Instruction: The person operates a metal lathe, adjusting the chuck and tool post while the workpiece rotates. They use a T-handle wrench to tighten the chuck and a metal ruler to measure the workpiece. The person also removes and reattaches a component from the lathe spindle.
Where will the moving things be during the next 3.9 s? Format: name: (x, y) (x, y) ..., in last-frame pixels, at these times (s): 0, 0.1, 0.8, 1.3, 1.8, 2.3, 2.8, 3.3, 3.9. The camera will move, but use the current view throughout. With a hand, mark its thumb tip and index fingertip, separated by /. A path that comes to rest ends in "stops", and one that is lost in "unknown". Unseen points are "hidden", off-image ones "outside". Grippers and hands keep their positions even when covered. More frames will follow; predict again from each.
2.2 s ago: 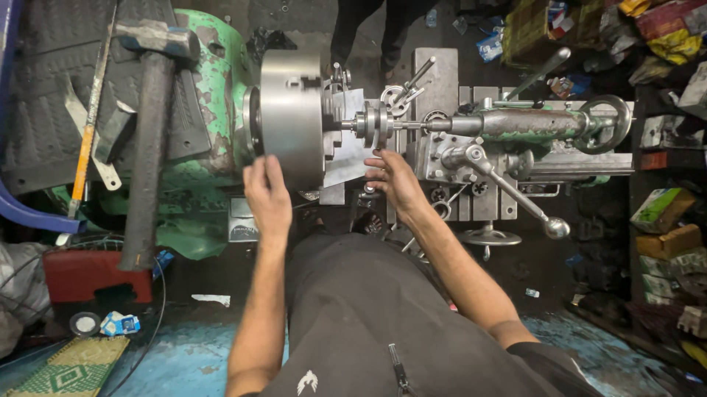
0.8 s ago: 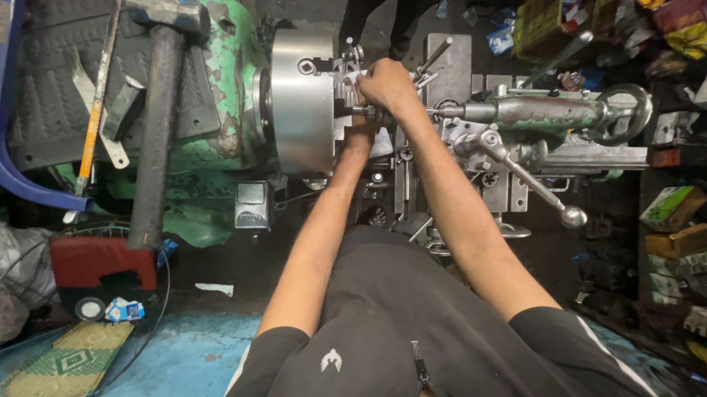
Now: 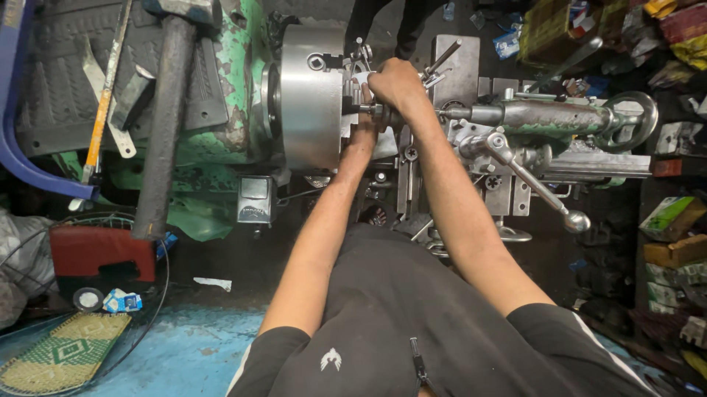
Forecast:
left hand: (383, 98)/(370, 65) (382, 100)/(372, 69) (383, 92)/(367, 70) (366, 207)/(368, 211) (340, 176)/(336, 168) (342, 177)/(335, 169) (364, 191)/(356, 184) (377, 127)/(388, 102) (374, 157)/(372, 132)
right hand: (370, 73)/(374, 76) (371, 76)/(374, 78) (375, 44)/(381, 36) (522, 119)/(533, 101) (411, 102)/(410, 77) (388, 83)/(385, 61) (377, 89)/(383, 63) (380, 81)/(381, 59) (380, 76)/(390, 53)

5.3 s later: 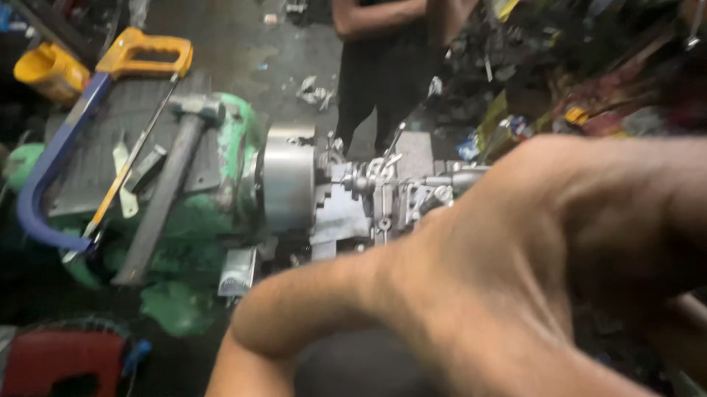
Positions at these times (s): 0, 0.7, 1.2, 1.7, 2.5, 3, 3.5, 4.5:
left hand: (629, 364)/outside outside/(622, 367) outside/(621, 388) (420, 362)/(453, 330) (251, 277)/(221, 273) (248, 277)/(222, 273) (250, 281)/(219, 278) (252, 295)/(222, 280)
right hand: (401, 233)/(403, 226) (423, 237)/(429, 232) (439, 236)/(444, 229) (472, 234)/(481, 225) (426, 199)/(447, 189) (428, 198)/(444, 198) stops

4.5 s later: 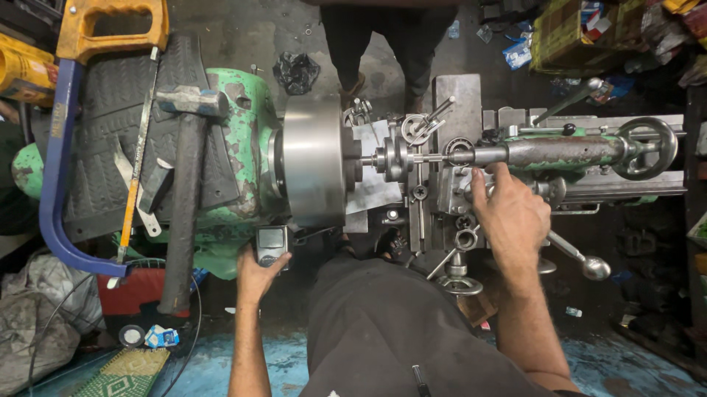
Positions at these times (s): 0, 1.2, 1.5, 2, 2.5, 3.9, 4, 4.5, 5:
left hand: (288, 256)/(257, 241) (350, 229)/(345, 218) (352, 224)/(342, 212) (350, 223)/(338, 209) (348, 223)/(338, 212) (284, 258)/(254, 242) (288, 261)/(260, 243) (292, 249)/(256, 242) (292, 243)/(253, 236)
right hand: (477, 173)/(497, 172) (478, 174)/(496, 174) (477, 173)/(495, 174) (476, 174)/(494, 175) (477, 175)/(494, 175) (479, 178)/(496, 180) (478, 179)/(496, 182) (459, 205)/(488, 169) (472, 201)/(498, 174)

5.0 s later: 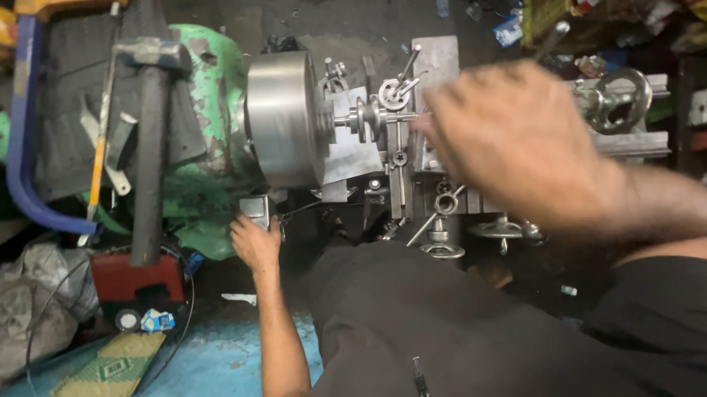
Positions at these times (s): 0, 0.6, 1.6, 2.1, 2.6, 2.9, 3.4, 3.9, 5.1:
large carriage handwheel: (500, 230) (500, 230) (500, 230) (500, 230) (500, 230) (501, 230) (513, 221) (519, 213) (539, 213)
tailstock clamp lever with ball end: (549, 44) hidden hidden (551, 76) (552, 82) stops
left hand: (276, 217)/(236, 210) (274, 213)/(238, 212) (282, 215)/(237, 213) (281, 216)/(238, 212) (280, 213)/(236, 212) (279, 213)/(231, 207) (277, 213)/(230, 209) (270, 217)/(222, 212) (267, 213)/(222, 212)
right hand: (426, 134)/(454, 109) (471, 47)/(502, 39) (508, 25)/(532, 27) (573, 41)/(586, 35) (511, 219)/(519, 223) (468, 223)/(504, 217) (476, 221)/(475, 228) (472, 243)/(467, 244) (482, 237)/(491, 243)

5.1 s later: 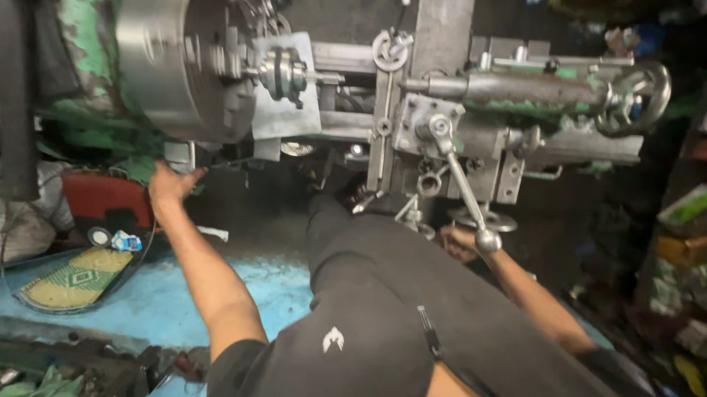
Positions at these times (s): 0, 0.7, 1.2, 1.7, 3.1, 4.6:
large carriage handwheel: (482, 219) (495, 219) (509, 222) stops
left hand: (211, 163)/(164, 155) (209, 165)/(155, 155) (206, 173)/(159, 162) (215, 170)/(168, 157) (222, 166)/(177, 155) (198, 186)/(181, 173)
right hand: (437, 225)/(444, 234) (487, 225)/(483, 233) (554, 230)/(567, 226) (492, 163)/(522, 148) (521, 192)/(537, 168) (327, 164)/(337, 172)

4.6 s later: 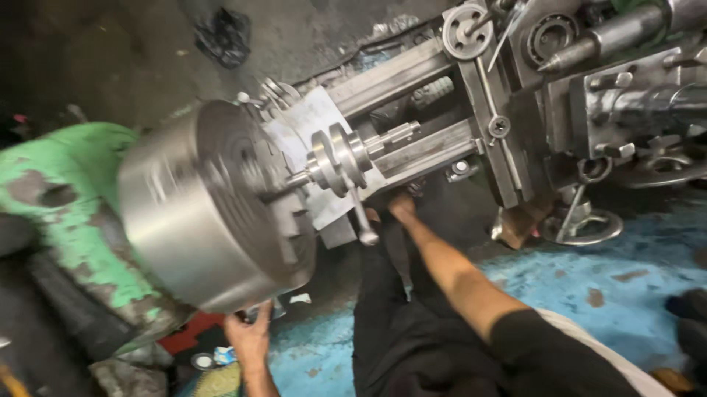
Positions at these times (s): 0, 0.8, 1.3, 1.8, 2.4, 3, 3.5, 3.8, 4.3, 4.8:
flat metal file: hidden (478, 206) (437, 125) (419, 101) (416, 125) (402, 100) (414, 125) (406, 103) (416, 122) (409, 91)
left hand: (268, 298)/(244, 292) (306, 373)/(311, 333) outside/(206, 367) (417, 27)/(380, 2) (416, 70)/(393, 63) (405, 44)/(382, 38) (408, 57)/(385, 49) (412, 47)/(391, 35) (415, 52)/(389, 42) (418, 31)/(389, 27)
right hand: (375, 197)/(386, 198) (483, 252)/(488, 250) (455, 188)/(469, 166) (441, 162)/(444, 149) (440, 179)/(438, 175) (430, 168)/(430, 167) (428, 171)/(426, 168) (427, 165)/(426, 160) (426, 162)/(421, 161) (430, 149)/(426, 148)

